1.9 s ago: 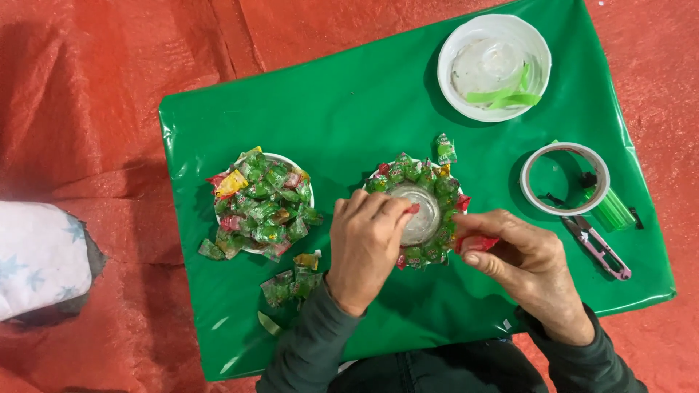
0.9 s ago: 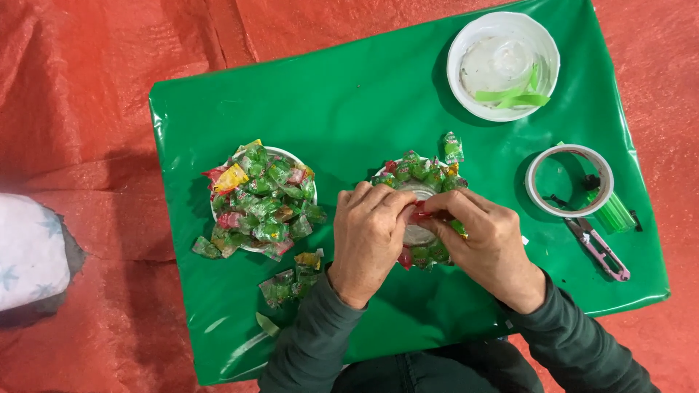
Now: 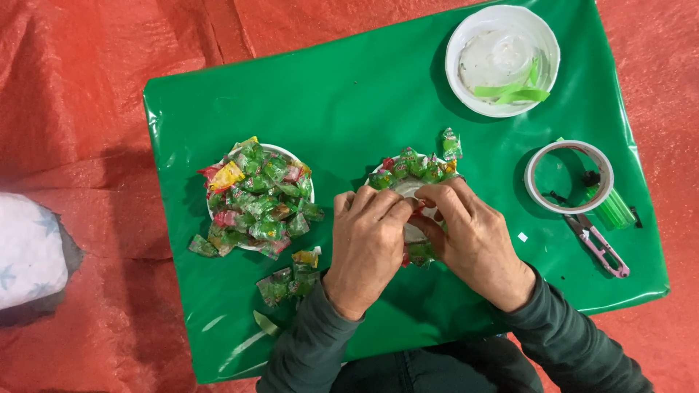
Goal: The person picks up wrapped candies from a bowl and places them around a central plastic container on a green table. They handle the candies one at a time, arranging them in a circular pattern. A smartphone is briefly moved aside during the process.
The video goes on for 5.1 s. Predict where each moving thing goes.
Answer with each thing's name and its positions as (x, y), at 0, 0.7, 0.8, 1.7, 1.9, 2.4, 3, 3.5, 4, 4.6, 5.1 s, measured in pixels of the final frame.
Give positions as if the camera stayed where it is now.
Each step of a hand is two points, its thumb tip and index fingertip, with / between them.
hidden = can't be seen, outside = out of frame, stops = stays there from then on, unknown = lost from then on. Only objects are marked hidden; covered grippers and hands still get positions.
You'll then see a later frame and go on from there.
red wrapped candy: (226, 218) (226, 218) (226, 218) (226, 218) (226, 218) (231, 223) (270, 260) (385, 323) (444, 284) (450, 218) (437, 213)
left hand: (405, 211)/(414, 205) (355, 216)/(363, 194) (334, 229)/(339, 210) (267, 266)/(255, 262) (224, 243)/(214, 234) (240, 229)/(230, 210) (275, 270)/(256, 253) (390, 336)/(375, 306) (341, 298)/(342, 283) (414, 240)/(415, 209) (414, 211)/(419, 208)
right hand: (415, 216)/(419, 195) (491, 191)/(500, 179) (521, 189)/(527, 180) (534, 200)/(542, 189) (538, 201)/(545, 191) (524, 207)/(526, 199) (513, 237)/(501, 248) (380, 334)/(376, 299) (444, 299)/(438, 273) (447, 226)/(452, 201) (438, 216)/(435, 197)

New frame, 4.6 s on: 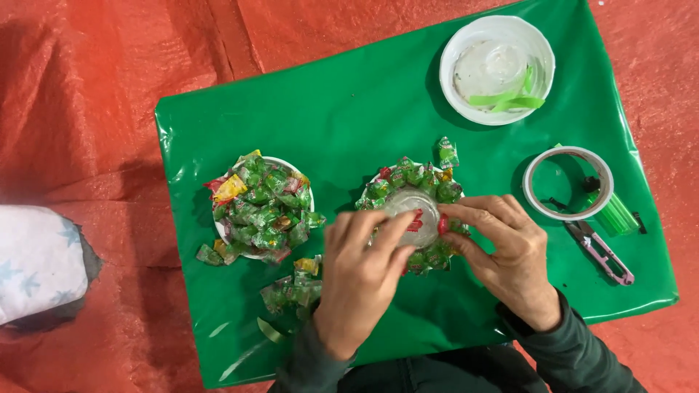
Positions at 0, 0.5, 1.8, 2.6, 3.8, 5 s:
red wrapped candy: (443, 224) (430, 219) (425, 218) (426, 219) (426, 219) (436, 220)
left hand: (409, 246)/(408, 216) (408, 217)/(413, 215) (400, 219)/(411, 209) (275, 266)/(270, 250) (382, 228)/(373, 217) (409, 231)/(411, 209)
right hand: (440, 232)/(443, 208) (431, 222)/(428, 203) (432, 226)/(432, 198) (538, 219)/(537, 212) (526, 218)/(521, 215) (431, 225)/(436, 211)

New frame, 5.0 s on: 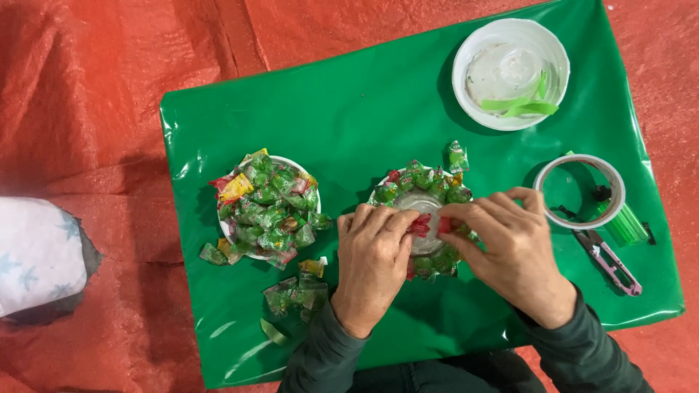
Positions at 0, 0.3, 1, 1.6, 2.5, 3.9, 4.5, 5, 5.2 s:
red wrapped candy: (444, 225) (433, 225) (434, 226) (434, 225) (440, 225) (427, 229) stops
yellow wrapped candy: (235, 188) (235, 188) (235, 188) (235, 188) (235, 188) (235, 188) (220, 200) (381, 291) (452, 331)
left hand: (415, 235)/(418, 212) (415, 234)/(418, 211) (416, 230)/(421, 210) (416, 232)/(416, 208) (429, 235)/(432, 214) (219, 240)/(217, 230) (228, 210)/(213, 200) (423, 340)/(434, 329) (432, 342)/(444, 322)
right hand: (439, 230)/(445, 216) (437, 228)/(434, 214) (432, 235)/(432, 212) (513, 211)/(513, 202) (443, 234)/(447, 218) (500, 204)/(509, 168) (509, 203)/(508, 183) (449, 364)/(442, 310) (444, 344)/(440, 318)

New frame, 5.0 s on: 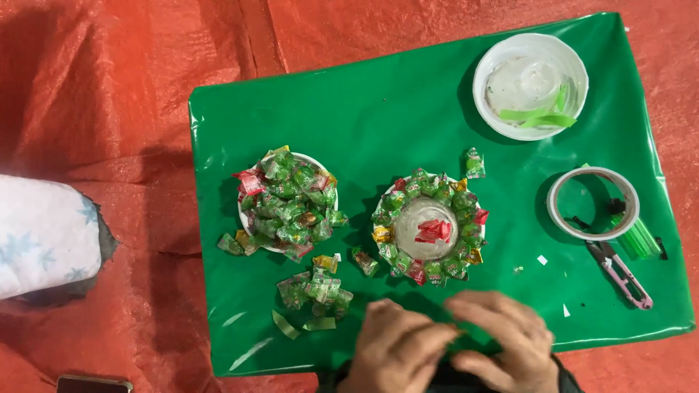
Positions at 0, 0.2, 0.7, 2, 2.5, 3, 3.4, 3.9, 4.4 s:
yellow wrapped candy: (397, 286) (465, 330) (446, 355) (459, 330) (454, 345) (453, 360) (461, 333) (522, 263) (514, 264)
left hand: (436, 337)/(448, 326) (444, 340)/(457, 321) (441, 354)/(431, 352) (449, 341)/(447, 325) (444, 347)/(430, 350) (451, 353)/(431, 361) (438, 325)/(427, 324) (390, 216)/(384, 212) (385, 209)/(382, 202)
right hand: (461, 361)/(456, 308) (457, 342)/(453, 317) (450, 367)/(452, 345) (466, 331)/(457, 328) (463, 347)/(443, 341) (470, 359)/(453, 351) (467, 342)/(464, 328) (525, 267)/(522, 264) (516, 270)/(511, 264)

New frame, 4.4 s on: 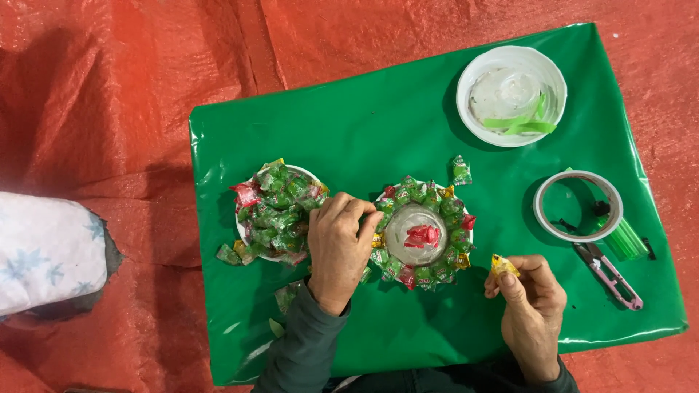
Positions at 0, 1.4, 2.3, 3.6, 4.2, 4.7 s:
yellow wrapped candy: (503, 267) (457, 310) (521, 256) (396, 336) (383, 313) (384, 313)
green wrapped candy: hidden hidden hidden hidden (319, 231) (355, 256)
left hand: (379, 217)/(375, 210) (431, 323)/(427, 290) (376, 231)/(371, 217) (307, 207)/(300, 180) (317, 233)/(316, 228) (349, 260)/(350, 257)
right hand: (505, 272)/(501, 268) (463, 323)/(461, 299) (531, 263)/(528, 247) (416, 341)/(414, 337) (392, 329)/(383, 310) (402, 336)/(397, 323)

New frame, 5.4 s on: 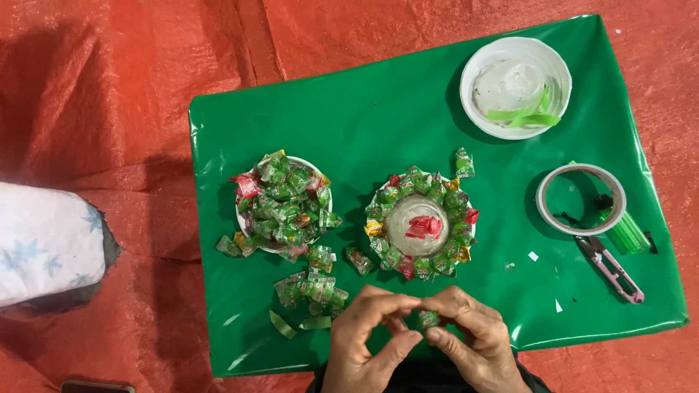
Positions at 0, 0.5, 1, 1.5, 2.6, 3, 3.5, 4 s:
green wrapped candy: (428, 319) (393, 281) (378, 231) (377, 225) (381, 217) (381, 220) stops
left hand: (416, 328)/(416, 303) (383, 285)/(384, 284) (375, 235)/(374, 222) (373, 232)/(372, 216) (385, 225)/(380, 215) (389, 228)/(385, 222) (332, 218)/(325, 212) (279, 215)/(279, 202)
right hand: (427, 335)/(422, 305) (444, 319)/(438, 293) (458, 312)/(451, 304) (457, 310)/(448, 303) (474, 298)/(468, 292) (488, 277)/(482, 272) (494, 273)/(487, 268) (492, 272)/(487, 267)

